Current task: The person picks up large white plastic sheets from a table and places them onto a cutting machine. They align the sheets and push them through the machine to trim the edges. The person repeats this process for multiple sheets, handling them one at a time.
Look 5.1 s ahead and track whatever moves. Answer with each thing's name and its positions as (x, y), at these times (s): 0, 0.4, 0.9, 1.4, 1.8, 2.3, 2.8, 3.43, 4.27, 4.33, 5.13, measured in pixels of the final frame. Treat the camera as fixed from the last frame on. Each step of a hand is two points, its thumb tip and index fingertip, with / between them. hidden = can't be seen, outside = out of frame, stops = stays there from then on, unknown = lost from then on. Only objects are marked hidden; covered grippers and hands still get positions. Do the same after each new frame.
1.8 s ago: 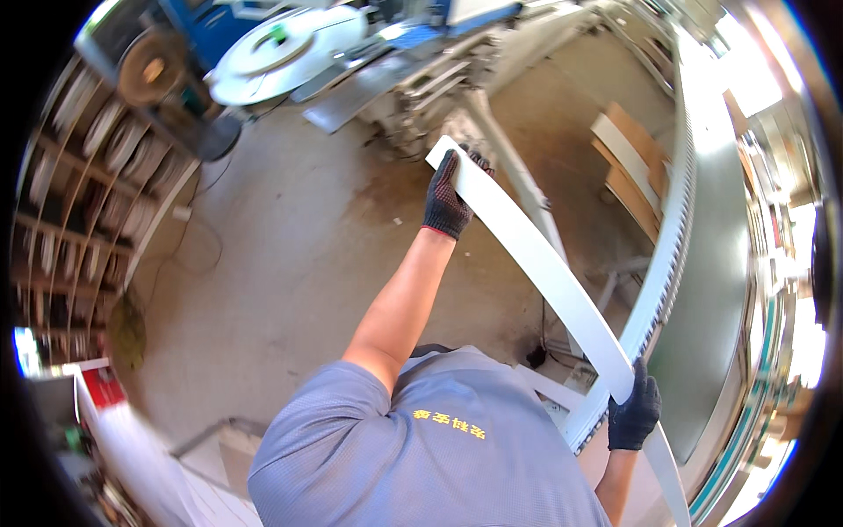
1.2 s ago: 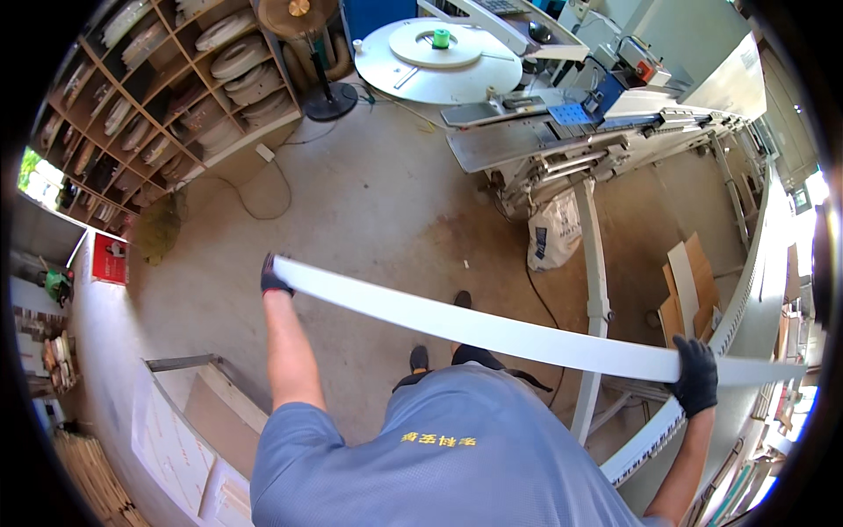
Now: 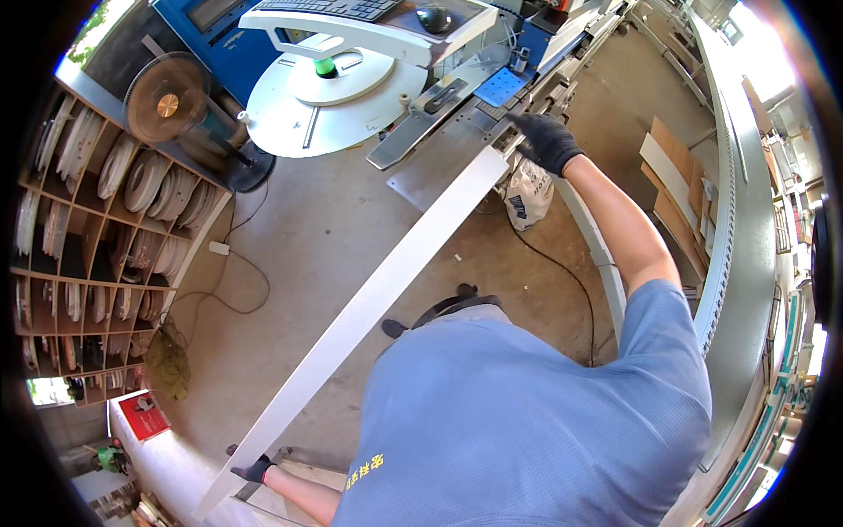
long narrow white board: (369, 306) (343, 280) (348, 254) (377, 221) (395, 199) (387, 204) (399, 185) (414, 169) (403, 188) (401, 189) (434, 147)
left hand: (230, 465)/(226, 447) (237, 405)/(241, 382) (253, 361)/(262, 353) (261, 345)/(270, 335) (303, 325)/(312, 323) (339, 284)/(317, 241) (351, 274)/(321, 237) (343, 277)/(314, 235) (311, 301)/(296, 287) (292, 324)/(278, 312) (342, 277)/(313, 245)
right hand: (519, 148)/(509, 119) (437, 189)/(459, 170) (417, 178)/(450, 160) (434, 160)/(462, 145) (463, 130)/(479, 118) (446, 156)/(470, 137) (414, 169)/(450, 151) (458, 122)/(492, 119) (418, 169)/(455, 147) (425, 164)/(462, 142) (423, 194)/(443, 165)

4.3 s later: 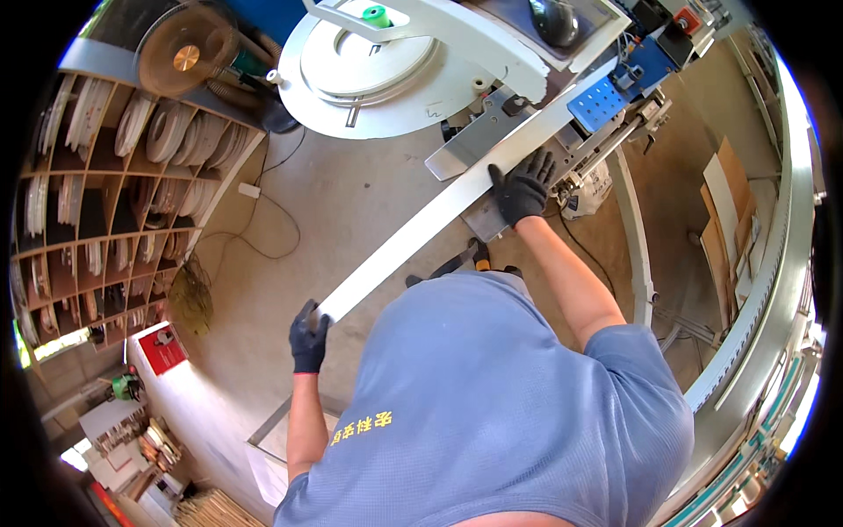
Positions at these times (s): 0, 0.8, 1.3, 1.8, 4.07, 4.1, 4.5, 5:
long narrow white board: (461, 195) (506, 151) (518, 146) (539, 129) hidden hidden hidden hidden
left hand: (326, 318)/(312, 304) (383, 280)/(355, 245) (436, 236)/(409, 190) (393, 266)/(372, 252) (399, 334)/(390, 330) (400, 333)/(391, 329) (415, 324)/(409, 318) (660, 396)/(670, 385)
right hand: (493, 167)/(539, 149) (484, 202)/(513, 172) (441, 249)/(468, 206) (466, 201)/(514, 165) (499, 162)/(519, 133) (502, 176)/(525, 147) (637, 404)/(643, 403) (606, 480)/(602, 469)

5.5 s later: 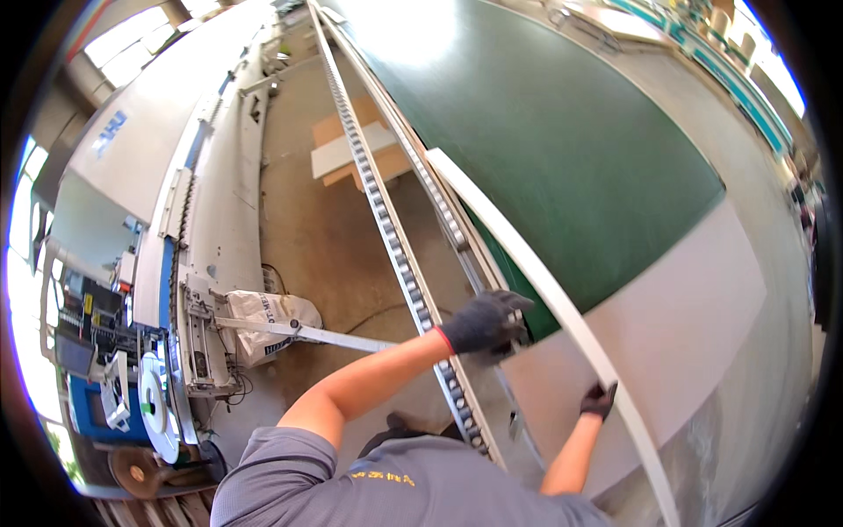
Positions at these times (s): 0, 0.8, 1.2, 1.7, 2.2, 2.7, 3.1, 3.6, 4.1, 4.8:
long narrow white board: (573, 323) (442, 340) (286, 385) (347, 428) (348, 431) (388, 392) (393, 392) (393, 392) (378, 445) outside
small blue-white hand tool: hidden hidden hidden hidden hidden hidden hidden (214, 465) outside hidden
left hand: (522, 330)/(530, 301) (239, 270)/(204, 254) (171, 411)/(167, 404) (210, 485)/(210, 476) (204, 450)/(209, 447) (201, 403)/(196, 397) (176, 397)/(177, 396) (199, 419)/(205, 413) (172, 525)/(154, 519) unknown
right hand: (617, 382)/(610, 376) (719, 431)/(713, 397) (681, 376)/(672, 324) (522, 330)/(522, 294) (544, 367)/(529, 355) (425, 410)/(425, 399) (266, 461)/(266, 457) (204, 457)/(208, 451) outside unknown

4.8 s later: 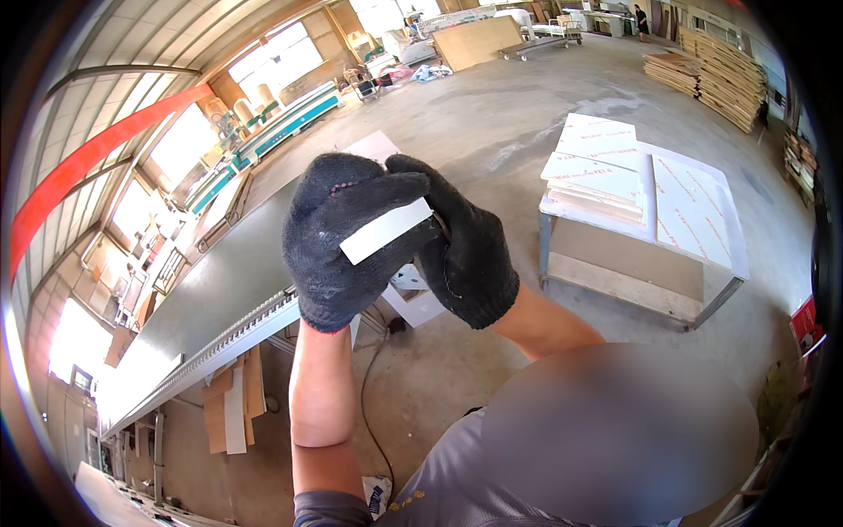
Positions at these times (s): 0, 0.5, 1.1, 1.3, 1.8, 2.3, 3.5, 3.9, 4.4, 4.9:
long narrow white board: (386, 229) (381, 276) (383, 365) (422, 375) (374, 387) (469, 508) outside outside outside outside
small blue-white hand tool: (440, 224) (391, 266) hidden hidden hidden hidden hidden hidden hidden hidden
left hand: (424, 227)/(419, 187) (382, 278)/(351, 245) outside outside outside (722, 448)/(715, 454) (676, 468)/(663, 471) (591, 513)/outside outside (585, 518)/outside
right hand: (424, 222)/(402, 161) (375, 261)/(351, 207) (376, 295)/(371, 310) (362, 282)/(361, 292) (241, 267)/(238, 278) (287, 494)/(277, 490) outside outside outside outside

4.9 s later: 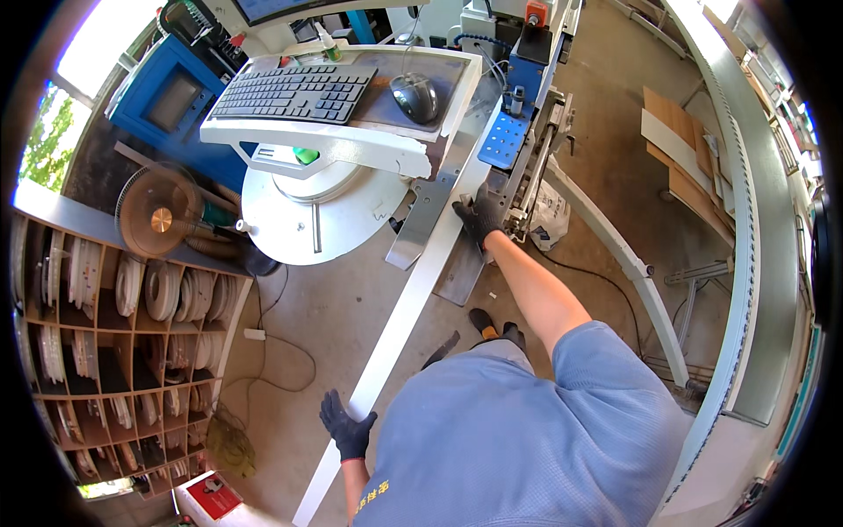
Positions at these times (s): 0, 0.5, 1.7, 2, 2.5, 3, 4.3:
long narrow white board: (424, 279) (441, 224) (450, 215) (453, 205) (440, 243) (452, 225) hidden
left hand: (374, 416)/(334, 392) (391, 366)/(357, 327) (387, 373)/(351, 333) (405, 343)/(374, 305) (380, 387)/(355, 371) (401, 351)/(367, 331) (453, 181)/(410, 174)
right hand: (456, 206)/(480, 187) (435, 263)/(439, 262) (438, 253)/(464, 227) (422, 264)/(431, 252) (453, 212)/(487, 188) (478, 166)/(480, 166) (690, 454)/(676, 455)

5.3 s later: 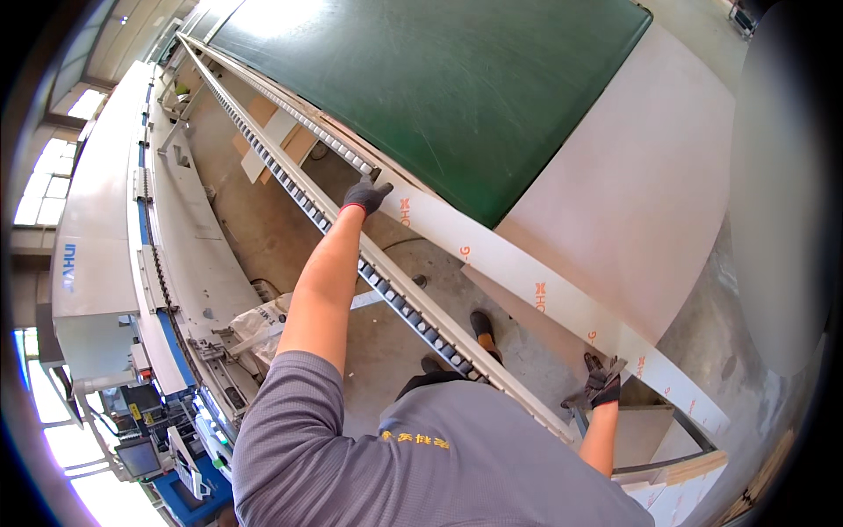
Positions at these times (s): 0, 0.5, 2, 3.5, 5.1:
wider white board with orange logos: (540, 290) (531, 291) (294, 466) (262, 495) (231, 468)
left hand: (388, 185)/(371, 171) (408, 179)/(386, 182) (372, 505)/(368, 493) outside (332, 521)/(338, 521)
right hand: (616, 352)/(594, 352) (622, 351)/(608, 346) (212, 413)/(203, 404) (270, 450)/(257, 429) (239, 403)/(234, 394)

